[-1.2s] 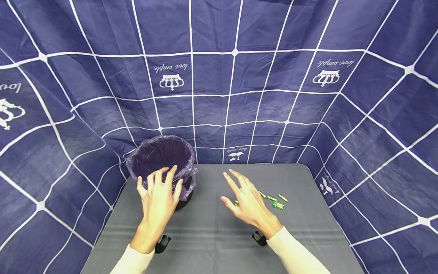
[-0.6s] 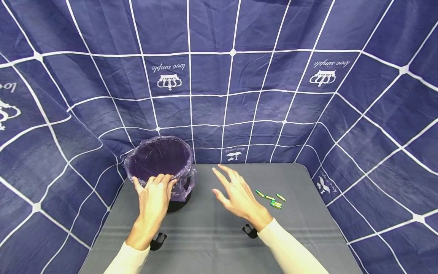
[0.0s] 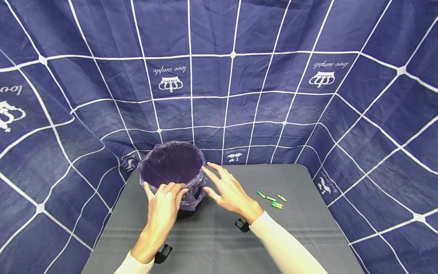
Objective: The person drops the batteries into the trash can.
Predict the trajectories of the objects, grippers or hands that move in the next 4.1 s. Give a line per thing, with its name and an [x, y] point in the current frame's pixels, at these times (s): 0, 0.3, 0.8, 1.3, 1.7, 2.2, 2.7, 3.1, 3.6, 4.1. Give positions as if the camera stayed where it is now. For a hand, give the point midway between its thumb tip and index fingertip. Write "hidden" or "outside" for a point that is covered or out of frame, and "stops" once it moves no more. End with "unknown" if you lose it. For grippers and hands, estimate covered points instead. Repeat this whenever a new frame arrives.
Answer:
trash can with purple liner: [173, 175] [184, 178] [192, 182] [196, 186] stops
left hand: [182, 190] [191, 196] [194, 204] [177, 173] [178, 167] [178, 164] stops
right hand: [200, 179] [204, 181] [211, 195] [208, 201] [208, 202] [227, 189] [254, 187] [273, 191] [277, 197] [279, 201]

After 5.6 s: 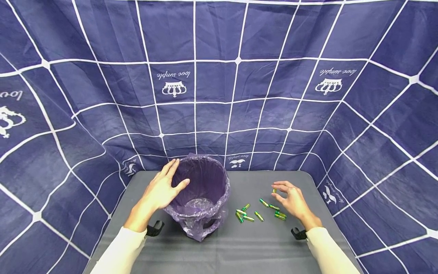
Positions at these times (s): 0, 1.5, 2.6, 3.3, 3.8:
green and gold battery: [274, 190] [210, 157] [196, 205] hidden hidden
right hand: [271, 193] [203, 159] [192, 156] [218, 164] [237, 172]

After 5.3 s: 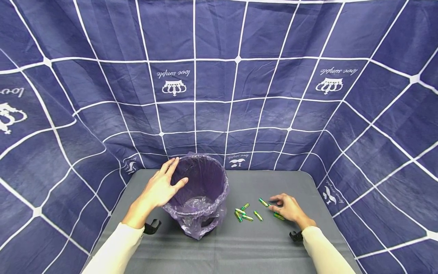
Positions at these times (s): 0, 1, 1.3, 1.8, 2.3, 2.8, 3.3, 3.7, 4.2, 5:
green and gold battery: [274, 206] [272, 205] [272, 203] [271, 198] [269, 192] [264, 183] [255, 177] [247, 172] [227, 162] [198, 156]
right hand: [269, 207] [268, 210] [268, 208] [269, 202] [267, 195] [261, 186] [252, 179] [243, 174] [223, 164] [194, 157]

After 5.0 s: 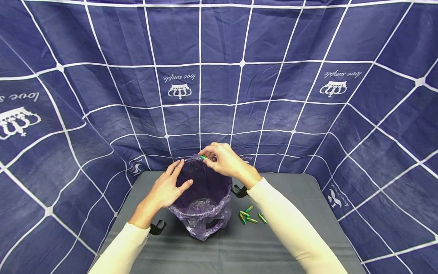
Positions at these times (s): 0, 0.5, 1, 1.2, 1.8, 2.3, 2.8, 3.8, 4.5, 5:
green and gold battery: [203, 158] [200, 158] [197, 203] stops
right hand: [199, 159] [194, 159] [204, 161] [210, 161] [227, 162] [243, 169] [254, 181] [264, 203] [264, 211] [263, 212]

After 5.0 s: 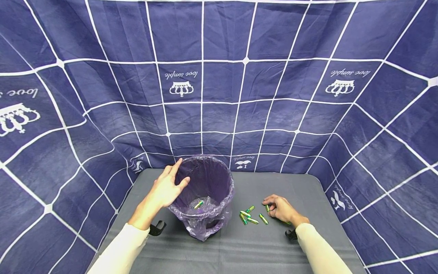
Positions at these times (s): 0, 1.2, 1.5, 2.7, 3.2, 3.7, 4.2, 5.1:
green and gold battery: [268, 209] [265, 206] [262, 199] [243, 175] [224, 166] [202, 163] [196, 162] [202, 205]
right hand: [264, 213] [261, 209] [259, 203] [238, 177] [219, 169] [197, 165] [190, 164] [206, 166]

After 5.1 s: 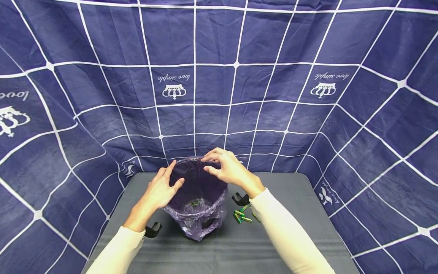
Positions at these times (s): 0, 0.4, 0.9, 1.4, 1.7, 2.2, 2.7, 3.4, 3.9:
right hand: [200, 166] [210, 167] [222, 171] [233, 180] [239, 189] [246, 206] [250, 221] [253, 226] [254, 225]

